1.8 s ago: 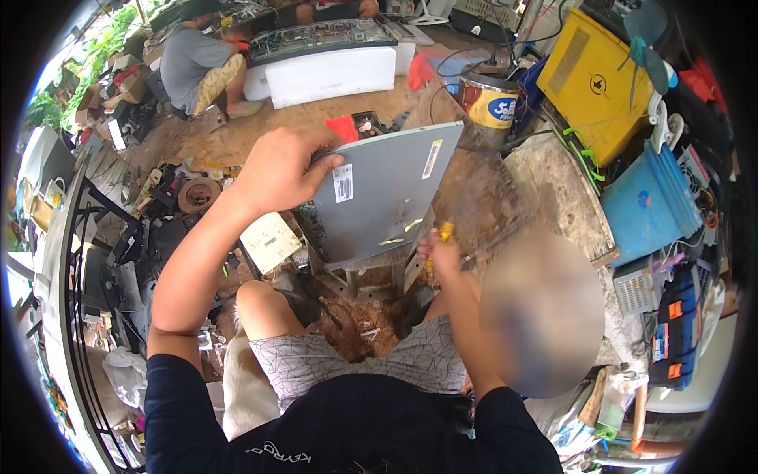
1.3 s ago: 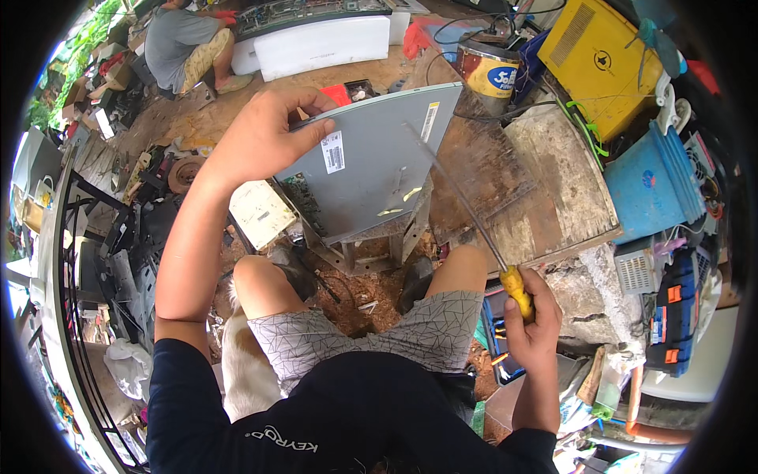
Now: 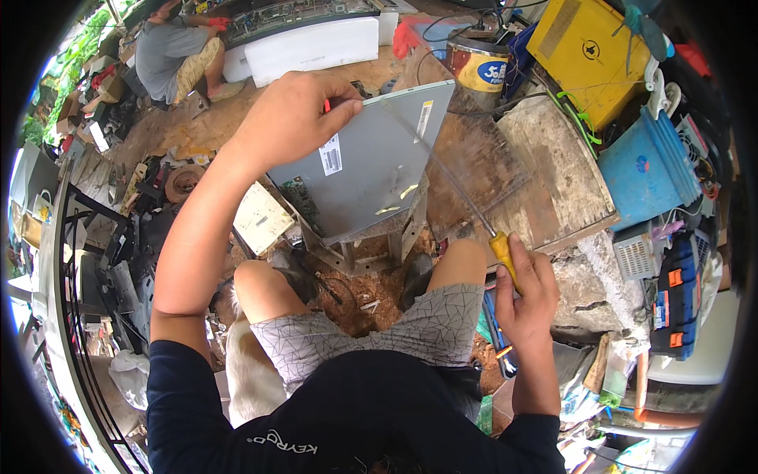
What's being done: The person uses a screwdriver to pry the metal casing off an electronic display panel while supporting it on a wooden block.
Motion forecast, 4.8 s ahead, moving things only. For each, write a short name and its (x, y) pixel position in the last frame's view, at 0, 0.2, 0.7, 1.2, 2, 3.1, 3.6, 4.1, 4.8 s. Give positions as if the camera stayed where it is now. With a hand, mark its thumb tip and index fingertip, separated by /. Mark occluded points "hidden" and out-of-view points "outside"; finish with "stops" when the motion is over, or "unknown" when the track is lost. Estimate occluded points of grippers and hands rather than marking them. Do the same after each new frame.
long yellow-handled screwdriver: (468, 203) (511, 198) (471, 204) (476, 203) (466, 189) (471, 185) (478, 171) (515, 114) (472, 171)
left hand: (354, 107)/(349, 101) (355, 105)/(351, 101) (349, 102)/(344, 96) (357, 109)/(356, 97) (366, 105)/(368, 90) (365, 96)/(366, 85) (374, 90)/(373, 78) (372, 93)/(370, 84) (379, 74)/(366, 77)
right hand: (507, 268)/(516, 235) (514, 267)/(518, 239) (485, 271)/(499, 237) (500, 271)/(508, 235) (482, 246)/(494, 210) (497, 247)/(504, 206) (517, 247)/(526, 194) (589, 160)/(576, 116) (504, 239)/(513, 197)

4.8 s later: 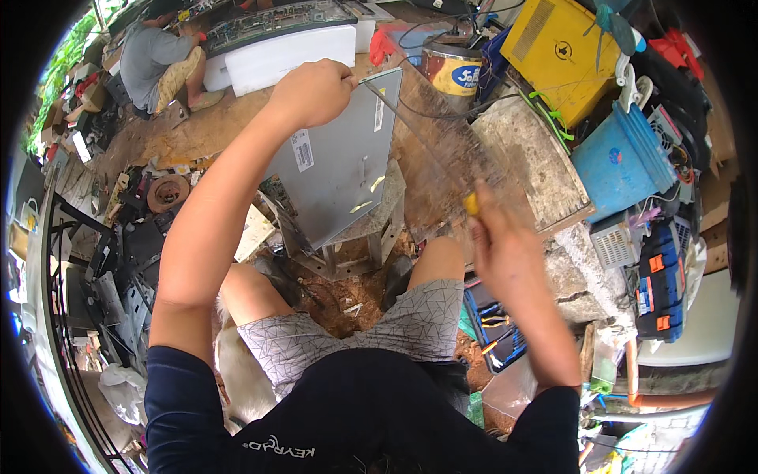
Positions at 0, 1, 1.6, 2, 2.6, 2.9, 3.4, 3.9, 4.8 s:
grey metal-backed display panel: (335, 160) (336, 162) (336, 160) (337, 163) (337, 163) (337, 162) (326, 164) (320, 161) (318, 163)
long yellow-handled screwdriver: (441, 164) (455, 173) (466, 161) (467, 174) (456, 171) (447, 174) (444, 181) (402, 196) (364, 205)
left hand: (351, 78)/(340, 81) (351, 83)/(341, 86) (352, 82)/(342, 86) (352, 81)/(342, 86) (353, 80)/(343, 84) (353, 80)/(343, 84) (317, 77)/(324, 95) (269, 132)/(263, 112) (284, 131)/(275, 134)
right hand: (476, 226)/(481, 186) (507, 240)/(507, 206) (528, 218)/(521, 189) (519, 240)/(518, 209) (508, 237)/(508, 204) (493, 239)/(493, 211) (477, 239)/(479, 212) (448, 256)/(449, 226) (428, 294)/(425, 254)

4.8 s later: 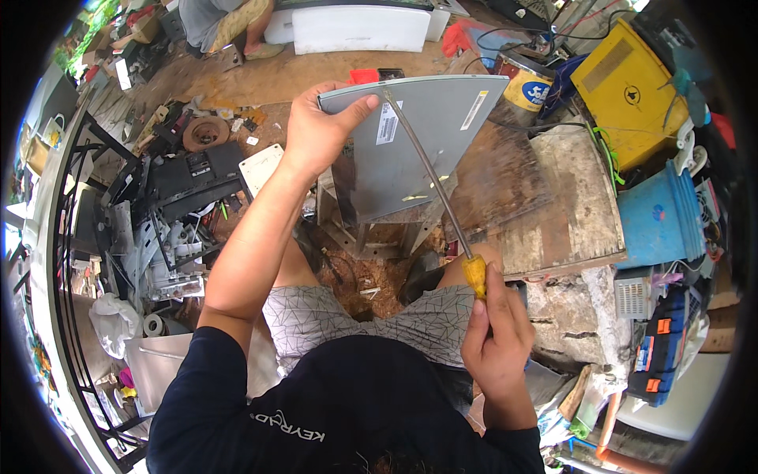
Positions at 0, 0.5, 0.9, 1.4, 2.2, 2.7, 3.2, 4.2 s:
grey metal-backed display panel: (403, 142) (408, 140) (409, 139) (392, 142) (407, 131) (391, 125) (384, 122) (426, 151)
long yellow-handled screwdriver: (444, 199) (432, 201) (500, 169) (511, 157) (533, 171) (464, 113) (468, 113) (429, 69)
left hand: (376, 98)/(362, 98) (381, 102)/(371, 92) (385, 98)/(370, 75) (363, 110)/(358, 95) (321, 81)/(335, 82) (306, 85)/(313, 76) (421, 60)/(403, 52) (312, 136)/(323, 131)
right hand: (483, 303)/(493, 265) (450, 296)/(470, 255) (582, 267)/(576, 202) (602, 239)/(589, 180) (510, 223)/(509, 218) (436, 133)/(440, 133) (436, 132)/(441, 132) (460, 123)/(473, 107)

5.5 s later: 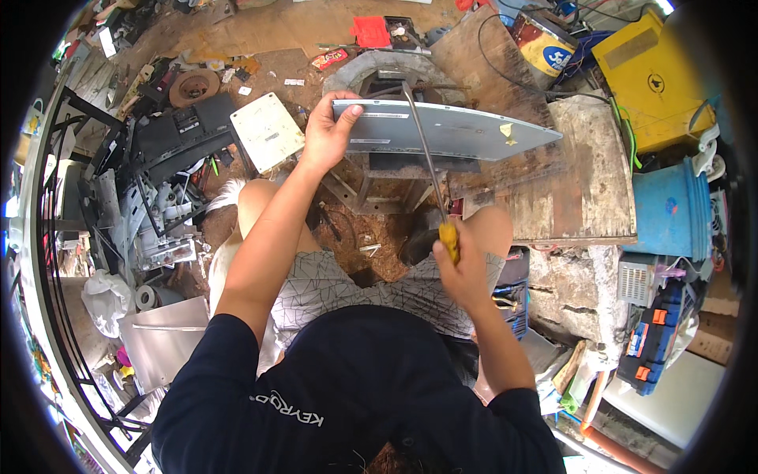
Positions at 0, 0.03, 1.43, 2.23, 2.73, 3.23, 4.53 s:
grey metal-backed display panel: (436, 130) (439, 133) (440, 141) (444, 144) (450, 148) (441, 144) (443, 139)
long yellow-handled screwdriver: (435, 180) (435, 186) (411, 210) (470, 214) (500, 215) (470, 210) (487, 201)
left hand: (361, 107)/(357, 101) (362, 108)/(357, 102) (385, 139)/(387, 125) (380, 129)/(382, 130) (383, 130)/(382, 131) (368, 124)/(368, 127) (369, 122)/(370, 128)
right hand: (441, 242)/(453, 213) (438, 254)/(449, 224) (418, 272)/(434, 243) (517, 288)/(522, 245) (509, 279)/(524, 246) (472, 265)/(488, 238) (501, 267)/(512, 234)

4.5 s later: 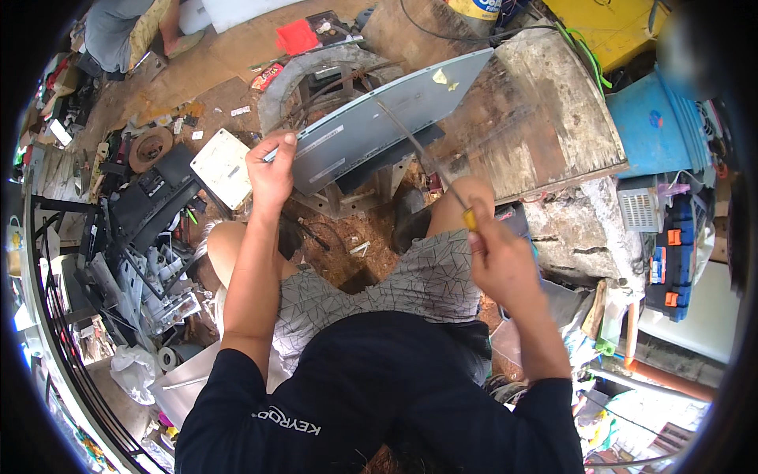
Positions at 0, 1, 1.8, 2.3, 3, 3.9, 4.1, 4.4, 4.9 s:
long yellow-handled screwdriver: (438, 174) (449, 164) (399, 170) (458, 167) (464, 150) (450, 149) (449, 149) (445, 147) (454, 150)
left hand: (291, 137)/(297, 141) (286, 152)/(300, 133) (341, 101)/(343, 91) (347, 104)/(348, 96) (351, 101)/(349, 97) stops
right hand: (475, 239)/(476, 200) (490, 221)/(490, 180) (422, 225)/(429, 195) (509, 226)/(508, 187) (480, 204)/(488, 174) (465, 204)/(475, 174) (463, 203)/(474, 172) (460, 204)/(469, 175) (470, 198)/(478, 170)

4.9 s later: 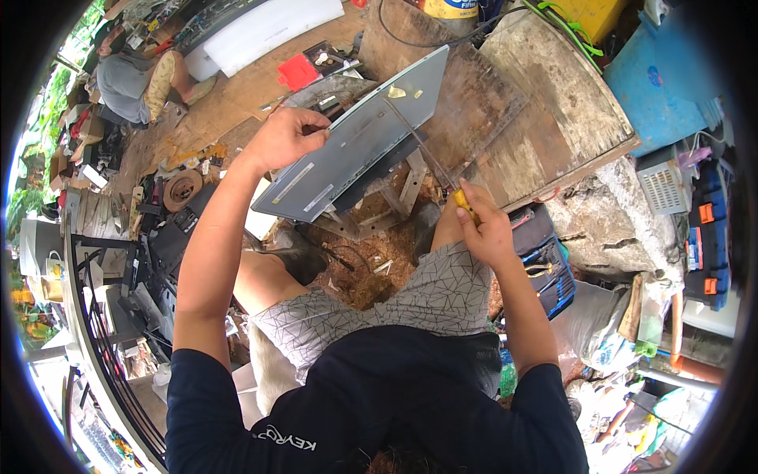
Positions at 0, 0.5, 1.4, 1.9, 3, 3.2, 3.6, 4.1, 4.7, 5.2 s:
grey metal-backed display panel: (353, 141) (354, 139) (356, 138) (360, 142) (366, 132) stops
long yellow-handled screwdriver: (436, 162) (446, 156) (456, 139) (453, 62) (461, 136) (461, 137) (463, 136) (464, 130) stops
left hand: (325, 135)/(326, 127) (326, 139)/(334, 128) (332, 137)/(355, 111) (368, 99)/(362, 97) (357, 96)/(352, 99) stops
right hand: (461, 209)/(463, 179) (478, 202)/(475, 169) (500, 179)/(493, 150) (473, 61)/(496, 67) (486, 178)/(491, 150) (486, 181)/(491, 153) (489, 181)/(495, 151) (490, 175)/(494, 147) (492, 175)/(497, 147) (498, 175)/(501, 147)

